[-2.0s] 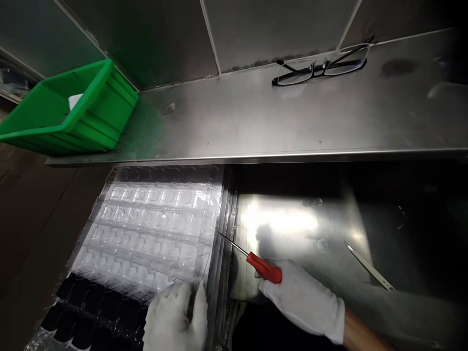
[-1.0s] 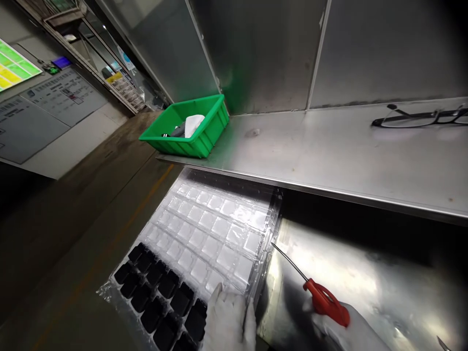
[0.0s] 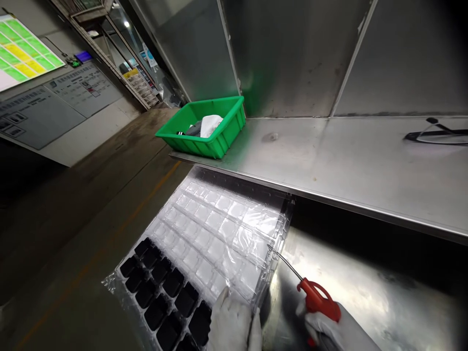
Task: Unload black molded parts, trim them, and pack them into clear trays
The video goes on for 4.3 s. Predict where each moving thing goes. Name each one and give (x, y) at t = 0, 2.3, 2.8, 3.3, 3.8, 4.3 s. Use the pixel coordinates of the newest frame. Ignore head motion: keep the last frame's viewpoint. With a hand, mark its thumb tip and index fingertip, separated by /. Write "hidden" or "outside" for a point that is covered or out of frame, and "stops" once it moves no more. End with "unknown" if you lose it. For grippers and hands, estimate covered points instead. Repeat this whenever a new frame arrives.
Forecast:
red air blow gun: (317, 300) (353, 325) stops
clear plastic tray with black parts: (203, 261) (192, 257) (197, 247) (210, 259) (210, 276) (211, 278)
left hand: (241, 308)/(248, 322) (180, 190)/(179, 192) unknown
right hand: (312, 320)/(296, 298) (269, 261)/(270, 242) (275, 267)/(265, 260) unknown

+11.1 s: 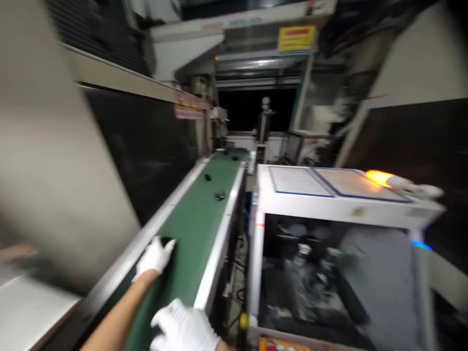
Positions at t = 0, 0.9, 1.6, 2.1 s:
right hand: (159, 348)/(160, 327) (341, 248)/(329, 241) (339, 251)/(332, 246) (337, 251)/(330, 245)

